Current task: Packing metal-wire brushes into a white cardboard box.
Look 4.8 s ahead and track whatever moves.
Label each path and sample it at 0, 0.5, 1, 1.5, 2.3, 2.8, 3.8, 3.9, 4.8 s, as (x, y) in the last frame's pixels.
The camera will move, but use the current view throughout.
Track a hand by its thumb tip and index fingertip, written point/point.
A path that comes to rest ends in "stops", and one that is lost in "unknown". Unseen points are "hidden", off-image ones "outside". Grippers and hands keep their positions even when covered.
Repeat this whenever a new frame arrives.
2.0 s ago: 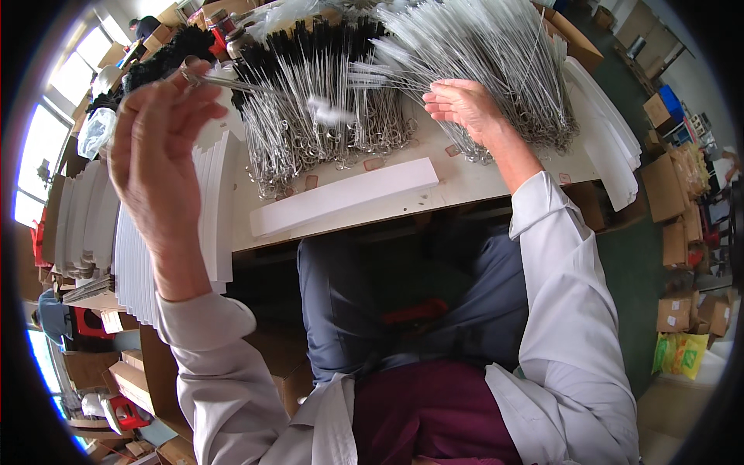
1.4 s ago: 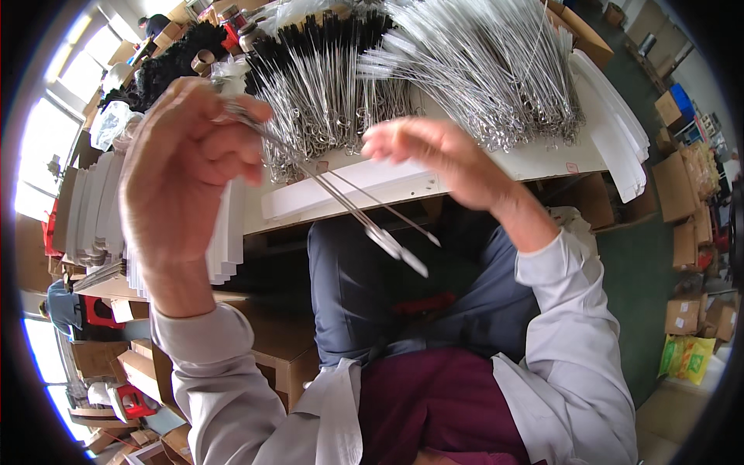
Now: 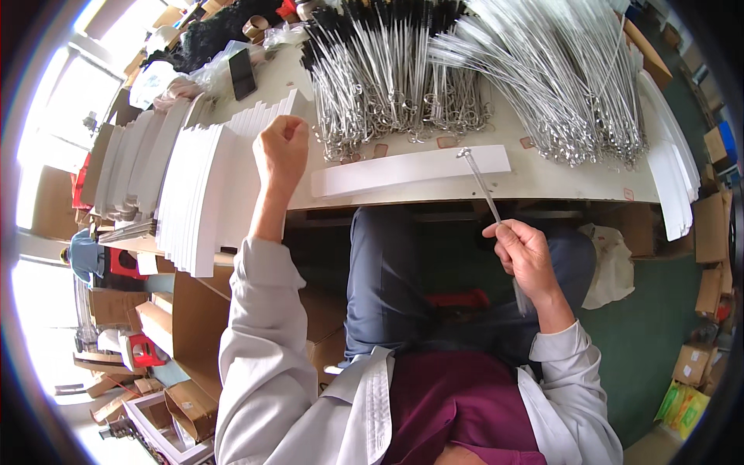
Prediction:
bunch of white-bristled wire brushes: (495, 215) (479, 216) (477, 217) (469, 209) (381, 107) (423, 95) (476, 242) (481, 244) (482, 227)
bunch of black-bristled wire brushes: hidden hidden hidden hidden (296, 43) (259, 119) (487, 263) (476, 245) (477, 219)
left hand: (305, 127)/(305, 127) (357, 116)/(346, 124) (346, 113)/(346, 119) (343, 109)/(344, 109) (266, 60)/(281, 51) (104, 109)/(138, 88) (458, 351)/(458, 341) (467, 352)/(470, 348) (494, 336)/(500, 327)
right hand: (498, 224)/(486, 238) (483, 224)/(470, 238) (480, 225)/(468, 239) (469, 209)/(458, 226) (371, 75)/(361, 88) (409, 74)/(399, 92) (483, 200)/(460, 208) (483, 200)/(461, 207) (482, 215)/(466, 225)

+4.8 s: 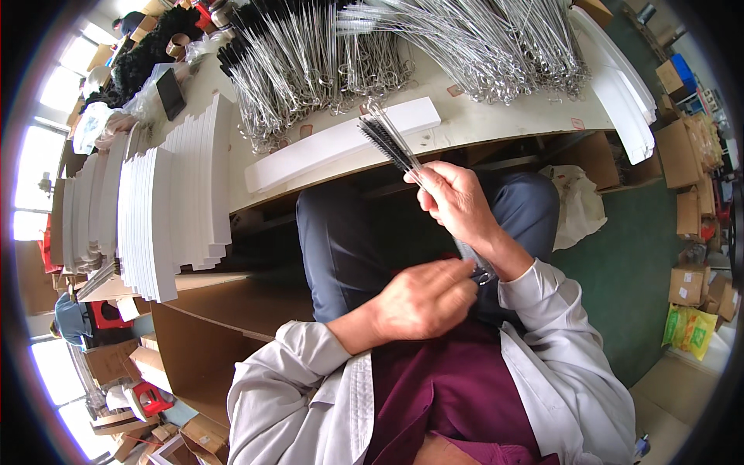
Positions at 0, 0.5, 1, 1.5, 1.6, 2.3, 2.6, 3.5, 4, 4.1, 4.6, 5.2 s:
bunch of white-bristled wire brushes: (423, 184) (414, 205) (418, 203) (414, 205) (414, 205) (416, 208) (426, 197) (428, 199) (429, 209) (420, 219) (406, 233) (400, 237)
bunch of black-bristled wire brushes: (416, 177) (409, 205) (413, 199) (411, 201) (411, 201) (412, 203) (422, 195) (424, 198) (424, 207) (418, 215) (401, 227) (395, 231)
long white cardboard box: (339, 142) (339, 142) (339, 142) (339, 142) (339, 142) (339, 142) (339, 142) (331, 121) (239, 143) (244, 146) (253, 160) (255, 168)
left hand: (463, 293)/(465, 282) (396, 177)/(405, 189) (352, 161)/(373, 166) (351, 163)/(367, 154) (353, 167)/(364, 152) (362, 178)/(358, 152) (321, 165)/(291, 129) (303, 179)/(285, 164) (266, 141)/(275, 134) (265, 140)/(276, 132) (267, 148)/(285, 138) (273, 161)/(292, 148)
right hand: (420, 172)/(407, 186) (418, 206)/(411, 207) (421, 209)/(417, 202) (420, 213)/(414, 209) (420, 213)/(412, 212) (421, 211)/(414, 215) (431, 200)/(423, 206) (432, 204)/(424, 209) (432, 215)/(422, 219) (427, 224)/(417, 226) (414, 238)/(414, 231) (408, 240)/(412, 242)

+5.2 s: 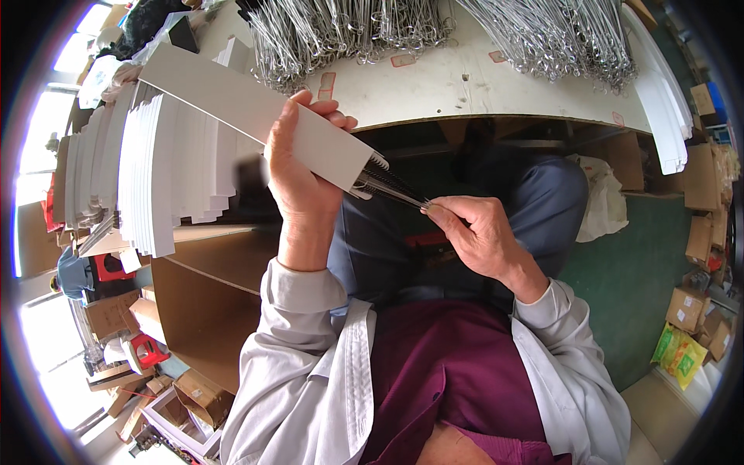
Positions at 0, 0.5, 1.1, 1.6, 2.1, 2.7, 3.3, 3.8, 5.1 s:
bunch of white-bristled wire brushes: (421, 205) (413, 191) (430, 188) (441, 196) (462, 216) (429, 211) (421, 200) (419, 204) (416, 211)
long white cardboard box: (265, 114) (289, 136) (308, 144) (327, 144) (331, 174) (344, 240) (355, 238) (390, 224) (397, 219)
left hand: (287, 107)/(311, 95) (308, 128)/(338, 128) (319, 133)/(354, 134) (356, 146)/(393, 144) (410, 262)/(404, 238) (392, 241)/(398, 195) (395, 236)/(382, 196) (417, 234)/(396, 199) (412, 232)/(393, 194)
right hand: (429, 210)/(433, 212) (410, 200)/(424, 194) (429, 199)/(428, 162) (414, 196)/(417, 192) (438, 200)/(446, 206) (436, 196)/(435, 191) (450, 180)/(444, 179) (425, 186)/(432, 184) (429, 208)/(424, 205)

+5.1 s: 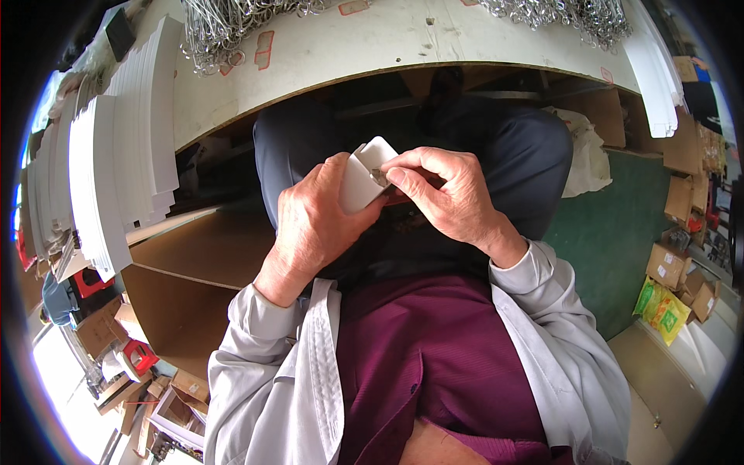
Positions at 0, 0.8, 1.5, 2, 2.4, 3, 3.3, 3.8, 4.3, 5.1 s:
long white cardboard box: (357, 188) (366, 194) (368, 204) (366, 206) (358, 197) (355, 196) (358, 196) (364, 197) (363, 195) (360, 191)
flat white cardboard box blank: hidden (448, 75) (436, 156) hidden hidden hidden hidden hidden hidden hidden
left hand: (376, 199)/(351, 158) (384, 209)/(363, 167) (385, 218)/(369, 173) (380, 222)/(365, 176) (379, 208)/(355, 162) (371, 206)/(349, 162) (373, 206)/(352, 164) (375, 210)/(356, 166) (376, 206)/(357, 164) (381, 210)/(360, 163)
right hand: (393, 173)/(387, 169) (387, 183)/(384, 181) (392, 194)/(392, 195) (388, 180)/(392, 177) (383, 188)/(382, 167) (384, 196)/(387, 180) (386, 205)/(386, 186) (388, 204)/(388, 198) (386, 200)/(385, 191) (388, 191)/(378, 189)

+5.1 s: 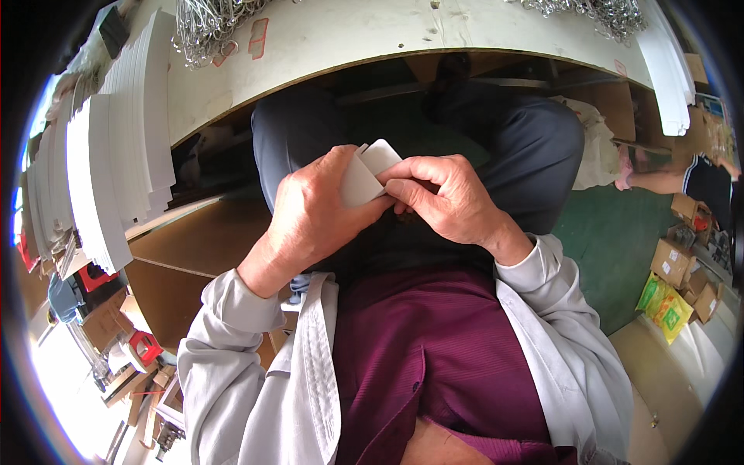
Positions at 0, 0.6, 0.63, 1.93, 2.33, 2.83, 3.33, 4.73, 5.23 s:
long white cardboard box: (360, 184) (359, 192) (359, 192) (372, 198) (374, 202) (376, 201) (377, 205) (368, 196) (342, 234)
left hand: (383, 203)/(360, 153) (386, 206)/(355, 151) (387, 205)/(356, 152) (395, 206)/(366, 153) (389, 216)/(366, 181) (387, 217)/(364, 178) (389, 219)/(365, 177) (386, 212)/(360, 166) (349, 234)/(343, 213)
right hand: (389, 184)/(380, 181) (393, 181)/(379, 171) (393, 180)/(380, 168) (377, 187)/(382, 180) (385, 183)/(388, 177) (390, 176)/(391, 180) (394, 173)/(394, 183) (381, 195)/(376, 158) (385, 194)/(377, 158)

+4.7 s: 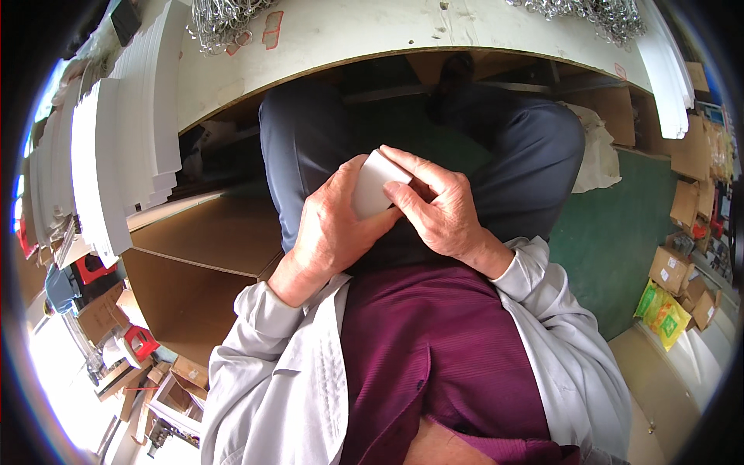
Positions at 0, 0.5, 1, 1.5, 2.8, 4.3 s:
long white cardboard box: (374, 188) (347, 226) (275, 216) (163, 179) hidden hidden
left hand: (391, 205)/(367, 159) (354, 227)/(348, 206) (282, 212)/(266, 186) (156, 148)/(142, 138) (193, 96)/(180, 77) (317, 79)/(312, 70)
right hand: (388, 187)/(383, 151) (392, 185)/(385, 151) (398, 178)/(388, 170) (394, 177)/(385, 176) (387, 183)/(385, 180) (650, 112)/(669, 106)

